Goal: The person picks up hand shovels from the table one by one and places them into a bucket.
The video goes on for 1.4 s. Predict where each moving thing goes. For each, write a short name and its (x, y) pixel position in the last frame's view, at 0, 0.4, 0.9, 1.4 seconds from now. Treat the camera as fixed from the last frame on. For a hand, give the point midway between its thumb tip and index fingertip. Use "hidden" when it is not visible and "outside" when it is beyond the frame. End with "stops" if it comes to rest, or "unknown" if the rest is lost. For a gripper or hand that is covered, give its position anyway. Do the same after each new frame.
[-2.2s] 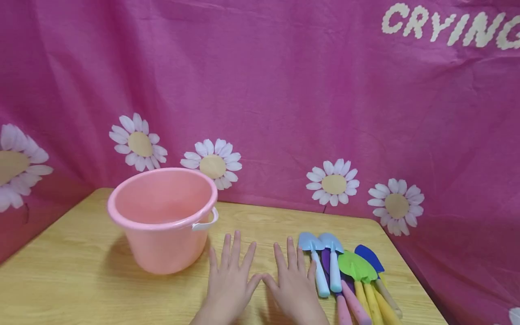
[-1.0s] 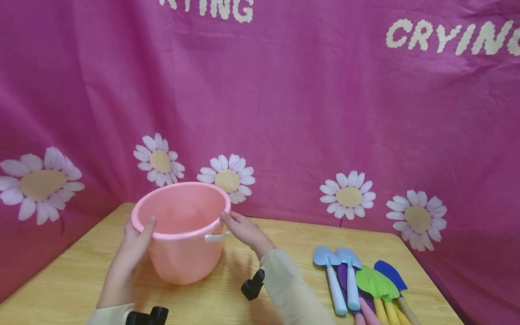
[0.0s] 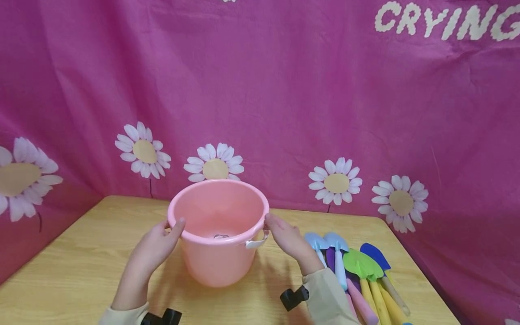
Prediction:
right hand: (267, 211) (290, 217) (332, 251) (354, 261)

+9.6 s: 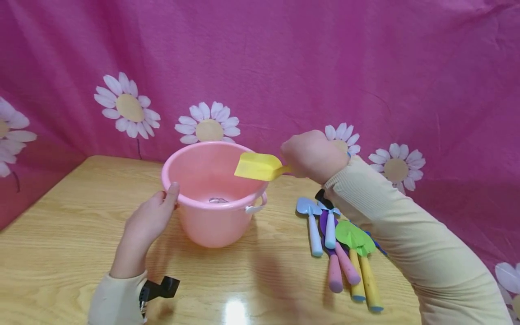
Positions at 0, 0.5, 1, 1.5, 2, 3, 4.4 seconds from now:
yellow square-bladed shovel: (284, 170) (266, 175) (257, 176) (255, 182) (253, 188) stops
right hand: (300, 167) (281, 173) (254, 181) (258, 181) (266, 182) (321, 208) unknown

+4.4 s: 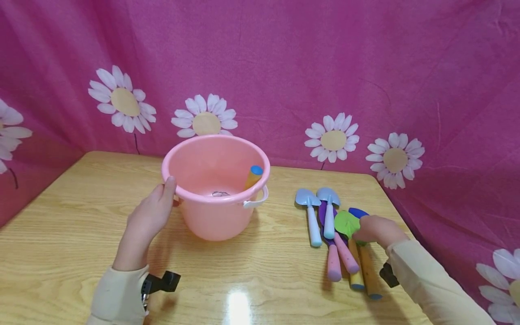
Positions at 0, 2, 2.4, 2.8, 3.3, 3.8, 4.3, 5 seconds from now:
green shovel with yellow handle: (364, 253) (364, 253) (364, 253) (363, 251) (369, 253) (380, 236) (391, 217) (373, 188)

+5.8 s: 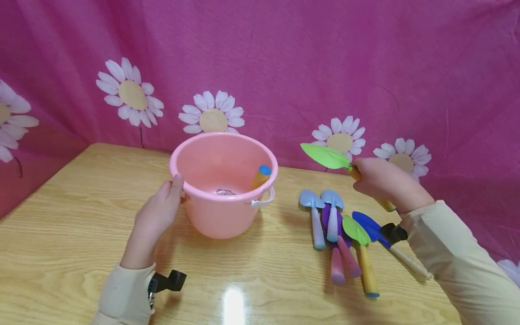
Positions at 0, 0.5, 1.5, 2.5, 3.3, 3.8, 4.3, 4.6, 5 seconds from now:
green shovel with yellow handle: (353, 171) (335, 163) (299, 162) (258, 175) (248, 178) (242, 183) stops
right hand: (354, 181) (340, 174) (309, 169) (271, 174) (275, 170) (298, 172) (308, 183) (315, 186) (324, 191)

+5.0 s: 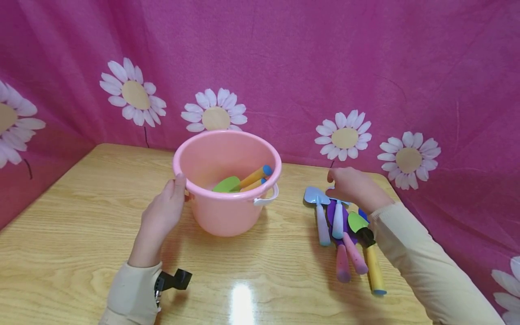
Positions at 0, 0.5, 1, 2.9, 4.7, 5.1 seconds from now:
dark blue shovel with wooden handle: (363, 215) (363, 215) (363, 215) (389, 238) (390, 231) (386, 222)
right hand: (328, 189) (337, 196) (348, 205) (401, 244) (403, 247) (402, 238)

